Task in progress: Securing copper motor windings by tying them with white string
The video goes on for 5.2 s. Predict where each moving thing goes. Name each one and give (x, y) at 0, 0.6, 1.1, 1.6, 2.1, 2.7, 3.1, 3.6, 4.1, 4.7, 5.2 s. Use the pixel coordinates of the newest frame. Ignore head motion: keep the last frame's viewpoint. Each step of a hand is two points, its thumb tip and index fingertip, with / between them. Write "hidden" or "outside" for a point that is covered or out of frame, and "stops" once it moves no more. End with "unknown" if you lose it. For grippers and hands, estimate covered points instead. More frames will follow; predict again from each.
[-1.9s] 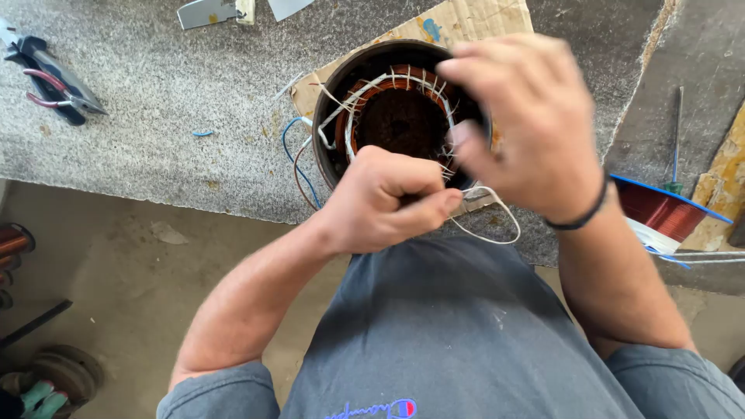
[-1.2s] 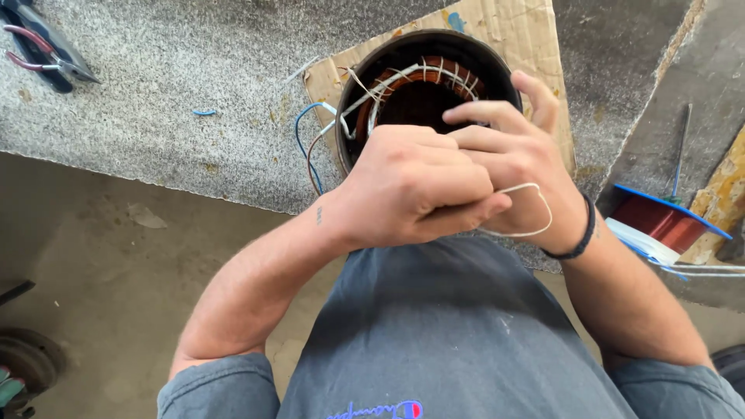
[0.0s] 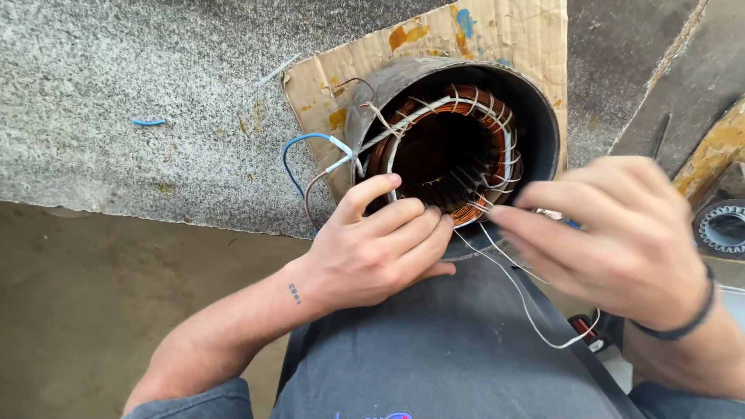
motor stator with copper windings: (452, 154) (436, 148) (430, 142) (437, 154) (463, 158) (466, 152) (461, 155) (508, 157) (514, 151) (473, 136) (461, 149)
white tying string: (530, 305) (507, 328) (478, 322) (521, 319) (470, 225) (497, 237) (529, 251) (637, 316) (583, 250) (624, 216) (597, 268)
left hand: (462, 263)/(445, 221) (449, 250)/(437, 220) (441, 252)/(428, 230) (452, 260)/(445, 221) (469, 259)/(457, 226) (470, 260)/(464, 223) (467, 253)/(462, 220) (509, 258)/(528, 220) (554, 272)/(493, 269) (600, 238)/(545, 248) (585, 298)/(540, 302)
right hand: (497, 219)/(499, 214) (473, 205)/(489, 225) (482, 218)/(510, 228) (466, 218)/(486, 228) (467, 239)/(493, 221) (469, 286)/(492, 289) (555, 284)/(515, 303) (721, 378)/(604, 366) (699, 253)/(599, 236) (532, 144)/(522, 76) (485, 187)/(479, 148)

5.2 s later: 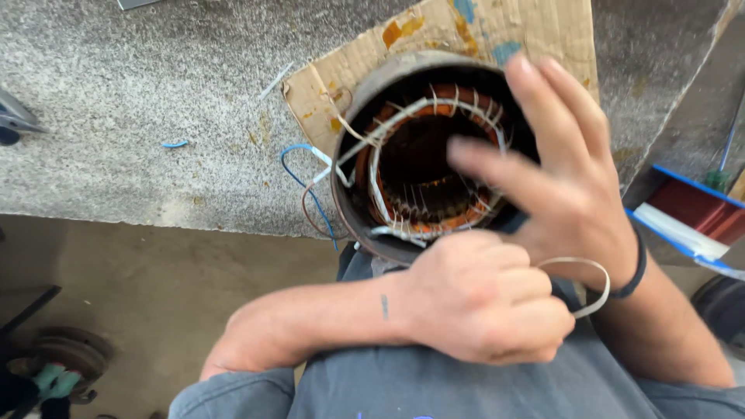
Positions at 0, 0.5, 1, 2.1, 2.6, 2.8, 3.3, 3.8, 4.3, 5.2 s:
motor stator with copper windings: (440, 157) (448, 143) (421, 154) (424, 151) (427, 151) (427, 149) (409, 151) (407, 159) stops
white tying string: (591, 285) (577, 307) (522, 309) (513, 299) (480, 332) (460, 353) (447, 304) (435, 306) (443, 271) (418, 235)
stained cardboard sheet: (448, 105) (455, 101) (444, 119) (432, 124) stops
left hand: (572, 321)/(529, 321) (539, 306)/(507, 332) (499, 343)/(455, 323) (375, 265)/(382, 222) (424, 268)/(418, 221) (421, 267)/(418, 222) (388, 244)/(406, 228) (390, 247)/(406, 231) (391, 257)/(413, 233) (409, 258)/(416, 232)
right hand: (468, 195)/(460, 154) (484, 228)/(466, 229) (440, 240)/(431, 242) (447, 271)/(444, 259) (437, 303)/(441, 287) (440, 313)/(439, 298) (427, 229)/(434, 216) (437, 230)/(454, 232) (441, 247)/(447, 226) (434, 224)/(440, 208)

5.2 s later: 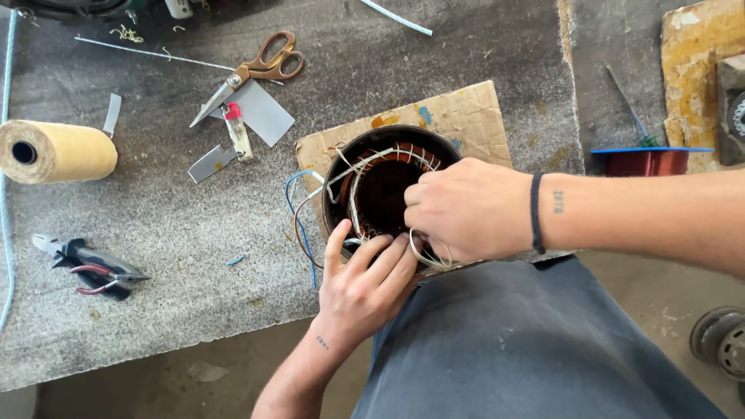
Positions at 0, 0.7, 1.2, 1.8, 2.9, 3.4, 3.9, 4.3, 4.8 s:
motor stator with copper windings: (393, 196) (399, 192) (403, 196) (403, 191) (384, 178) (402, 185) (420, 184) (418, 181) (424, 187)
white tying string: (426, 254) (435, 233) (441, 260) (432, 273) (528, 229) (537, 233) (553, 264) (565, 269) (451, 236)
stained cardboard sheet: (405, 180) (405, 180) (405, 180) (405, 180) (412, 170) (413, 173) (416, 179) stops
left hand: (421, 265)/(418, 244) (421, 258)/(420, 242) (416, 257)/(422, 239) (414, 258)/(422, 239) (482, 214)/(467, 224) (505, 244)/(497, 263) (532, 281)/(525, 296) (537, 284)/(538, 292) (468, 283)/(493, 267)
right hand: (433, 239)/(434, 229) (428, 241)/(489, 251) (487, 314)/(445, 291) (465, 310)/(429, 316) (405, 166)/(373, 139) (441, 213)/(421, 227) (467, 225)/(457, 247) (458, 237)/(451, 245) (485, 243)/(485, 253)

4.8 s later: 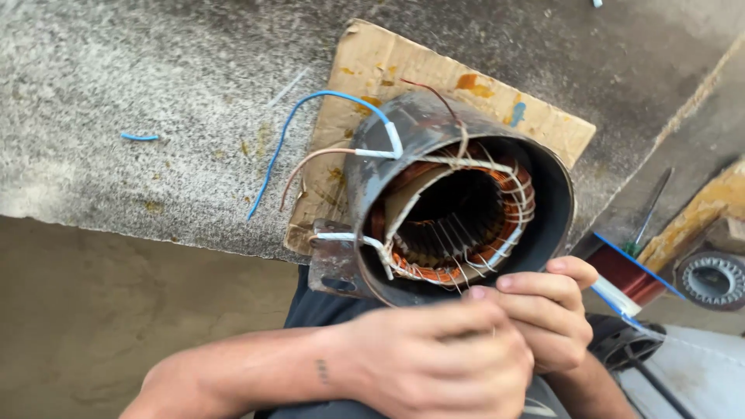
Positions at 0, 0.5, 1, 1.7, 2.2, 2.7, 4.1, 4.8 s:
motor stator with copper windings: (459, 200) (477, 217) (467, 228) (480, 239) (484, 248) (495, 255) (514, 247) (473, 232)
white tying string: (468, 291) (492, 365) (472, 375) (412, 373) (408, 348) (481, 359) (558, 380) hidden
stained cardboard sheet: (433, 163) (433, 163) (433, 163) (433, 163) (433, 163) (433, 163) (433, 163) (448, 166)
left hand: (488, 397)/(513, 378) (459, 292)/(456, 278) (448, 305)/(451, 284) (449, 311)/(449, 286) (453, 316)/(454, 289) (457, 319)/(460, 284) (547, 370)/(495, 349) (531, 359)/(510, 360)
right hand: (499, 320)/(483, 318) (478, 354)/(479, 347) (459, 285)/(475, 262) (442, 279)/(471, 277) (466, 286)/(484, 294) outside outside (515, 251)/(517, 159)

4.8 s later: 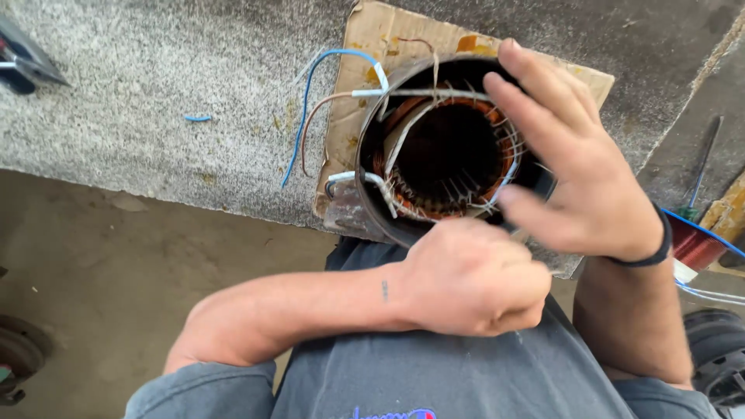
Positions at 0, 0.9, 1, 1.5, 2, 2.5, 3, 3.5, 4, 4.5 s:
motor stator with copper windings: (452, 154) (451, 144) (451, 142) (450, 149) (442, 151) (454, 155) (459, 158) (452, 158) (453, 163) (528, 167)
white tying string: hidden (499, 284) (499, 278) (524, 311) (523, 310) (526, 312) (521, 308) (518, 314) (508, 324) (609, 212)
left hand: (535, 293)/(513, 294) (521, 314)/(491, 325) (522, 322)/(486, 320) (509, 317)/(479, 327) (506, 320)/(476, 325) (509, 314)/(478, 322) (516, 319)/(467, 326) (496, 309)/(465, 323) (504, 323)/(465, 328) (585, 300)/(523, 289)
right hand: (508, 184)/(491, 84) (478, 238)/(457, 214) (481, 237)/(459, 214) (450, 236)/(460, 210) (435, 220)/(467, 221) (478, 238)/(461, 214) (482, 234)/(461, 218) (417, 246)/(420, 224) (425, 242)/(398, 209) (647, 320)/(588, 326)

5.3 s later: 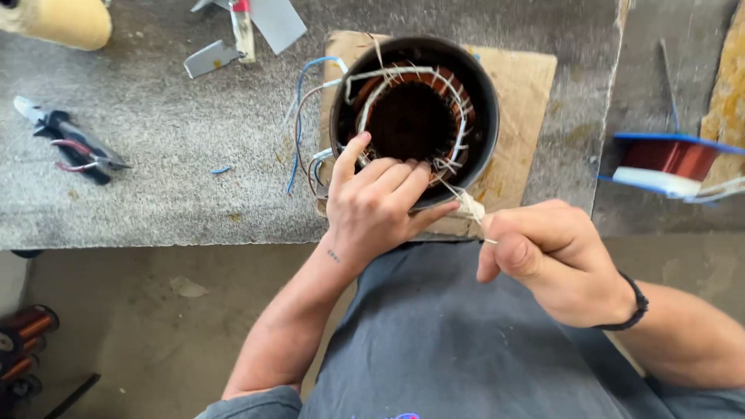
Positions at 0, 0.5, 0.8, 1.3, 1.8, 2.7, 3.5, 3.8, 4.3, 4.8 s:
motor stator with copper windings: (414, 122) (414, 120) (408, 125) (384, 125) (400, 119) (407, 122) (409, 121) (410, 117) (415, 119) (406, 113)
white tying string: (468, 212) (465, 208) (579, 227) (543, 274) (507, 260) (512, 256) (458, 185) (431, 199) (547, 175) hidden
stained cardboard sheet: (433, 137) (428, 127) (419, 128) (419, 128) (427, 135) (435, 136) stops
left hand: (461, 201)/(425, 172) (461, 196)/(436, 174) (450, 192)/(428, 177) (413, 192)/(408, 193) (440, 194)/(421, 182) (453, 196)/(434, 180) (439, 189)/(428, 184) (449, 194)/(432, 182) (457, 197)/(437, 178) (465, 199)/(430, 193)
right hand: (507, 245)/(487, 267) (514, 333)/(513, 322) (722, 190)/(727, 220) (447, 175)/(445, 168) (439, 179)/(442, 148) (434, 161)/(452, 154) (440, 201)/(479, 200) (467, 229)/(428, 229) (583, 215)/(548, 139) (426, 188)/(442, 187)

